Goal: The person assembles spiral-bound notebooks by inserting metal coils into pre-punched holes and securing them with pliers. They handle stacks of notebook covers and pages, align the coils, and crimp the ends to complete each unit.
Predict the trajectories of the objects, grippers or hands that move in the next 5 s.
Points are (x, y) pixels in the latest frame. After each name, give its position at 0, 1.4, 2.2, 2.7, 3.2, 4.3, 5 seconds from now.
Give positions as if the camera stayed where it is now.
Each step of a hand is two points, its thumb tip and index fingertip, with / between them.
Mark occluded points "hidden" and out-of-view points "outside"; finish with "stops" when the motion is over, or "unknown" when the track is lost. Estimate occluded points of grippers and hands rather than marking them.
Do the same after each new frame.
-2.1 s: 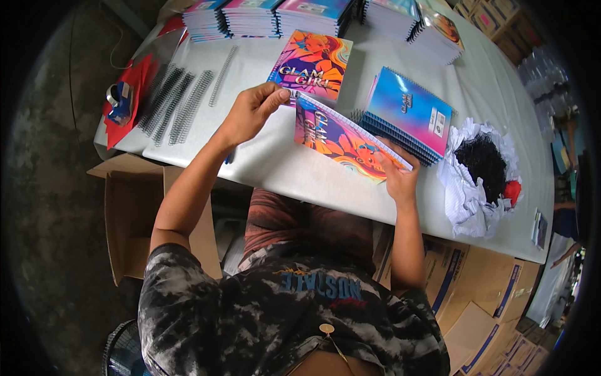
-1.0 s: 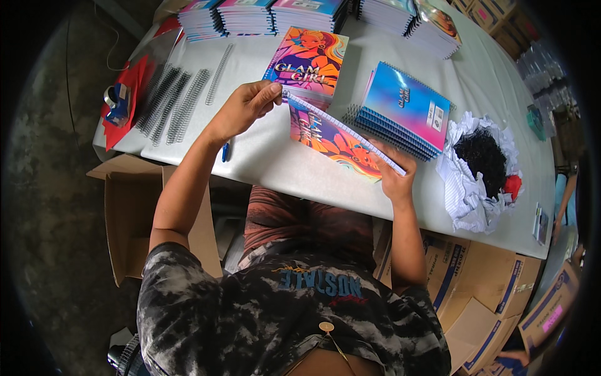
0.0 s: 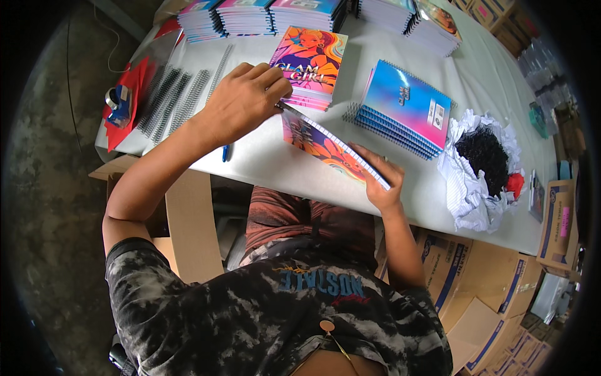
Glam Girl notebook: (329, 146) (316, 168) (327, 159) (332, 150) (317, 173) (328, 179) (316, 149)
metal spiral coil: (284, 105) (236, 106) (280, 122) (289, 116) (213, 131) (308, 163) (291, 114)
left hand: (276, 111)/(280, 94) (287, 151)/(228, 93) (287, 132)/(289, 117) (281, 121)/(283, 104) (289, 158)/(259, 93) (323, 212)/(320, 156) (330, 221)/(337, 160)
right hand: (362, 163)/(357, 146) (347, 176)/(340, 161) (360, 169)/(354, 153) (362, 164)/(357, 148) (343, 177)/(338, 160) (333, 175)/(329, 158) (333, 172)/(333, 153)

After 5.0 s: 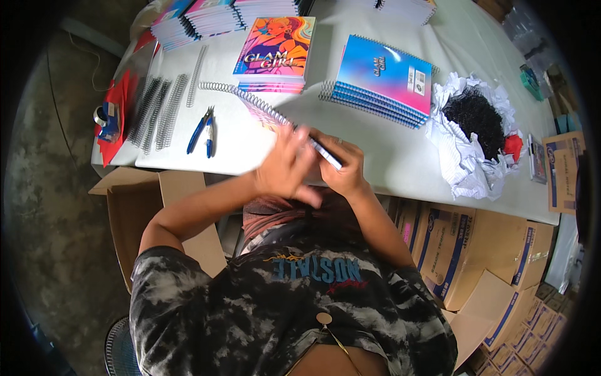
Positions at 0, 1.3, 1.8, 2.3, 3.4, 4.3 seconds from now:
Glam Girl notebook: (286, 130) (335, 151) (352, 102) (387, 72) stops
Glam Girl notebook: (276, 47) (276, 47) (276, 47) (276, 47) (306, 124) (302, 109)
metal spiral coil: (252, 99) (340, 101) (356, 58) (393, 49) stops
metal spiral coil: (195, 75) (195, 75) (195, 75) (195, 75) (195, 75) (231, 85)
left hand: (316, 202)/(310, 137) (321, 105)/(327, 98) (315, 76)/(290, 48) (333, 74)/(314, 66) (238, 101)/(244, 89) (230, 85)/(235, 92)
right hand: (312, 151)/(307, 131) (340, 114)/(344, 109) (400, 89)/(421, 80) (413, 107)/(433, 104) (332, 138)/(329, 125) (333, 119)/(330, 101)

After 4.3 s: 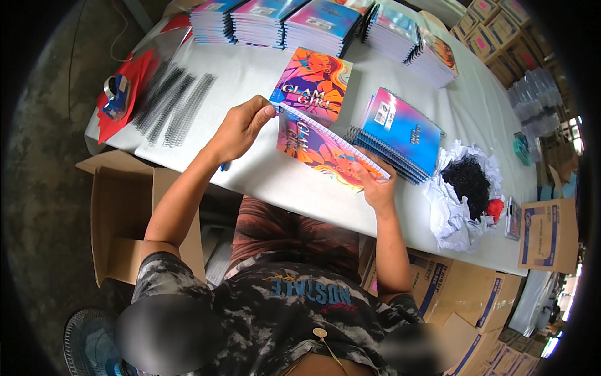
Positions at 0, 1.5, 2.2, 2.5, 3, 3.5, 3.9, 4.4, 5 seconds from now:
Glam Girl notebook: (327, 149) (355, 166) (359, 167) (357, 172) (337, 177) (325, 182) (324, 183) (329, 178) (321, 162)
metal spiral coil: (277, 109) hidden (272, 150) (282, 144) (297, 134) (264, 109) (281, 143) (293, 120) (312, 139)
left hand: (272, 107)/(269, 114) (313, 156)/(314, 150) (317, 107)/(312, 113) (311, 121)/(312, 108) (283, 135)/(295, 115) (295, 190)/(286, 118) (296, 220)/(311, 162) (306, 222)/(323, 164) (315, 247)/(343, 205)
right hand: (354, 166)/(355, 148) (382, 181)/(390, 170) (381, 184)/(384, 169) (375, 190)/(379, 174) (357, 199)/(358, 180) (349, 205)/(347, 191) (339, 203)/(339, 190) (343, 194)/(343, 176) (332, 190)/(342, 166)

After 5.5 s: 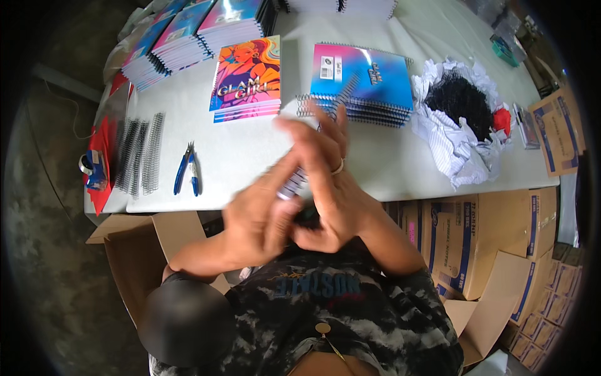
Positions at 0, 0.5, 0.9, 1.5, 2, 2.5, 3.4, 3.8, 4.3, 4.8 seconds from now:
Glam Girl notebook: (300, 169) (300, 172) (348, 88) (363, 69) stops
Glam Girl notebook: (247, 73) (247, 73) (247, 73) (247, 73) (248, 99) (299, 138) (285, 130) (284, 167) (295, 147) (296, 146)
metal spiral coil: (329, 118) (316, 130) (366, 44) stops
left hand: (307, 198)/(289, 135) (282, 131)/(284, 123) (299, 70)/(295, 63) (323, 69)/(318, 78) (232, 143)/(237, 122) (253, 145)/(249, 122) (181, 119)/(176, 120) (246, 206)/(233, 200) (256, 158)/(251, 140) (193, 131)/(177, 116)
right hand: (276, 208)/(273, 123) (303, 144)/(310, 130) (449, 80)/(454, 69) (404, 84)/(408, 89) (368, 101)/(347, 96) (327, 140)/(324, 122) (320, 146)/(316, 129) (284, 200)/(304, 121) (339, 152)/(348, 142) (330, 157)/(322, 138)

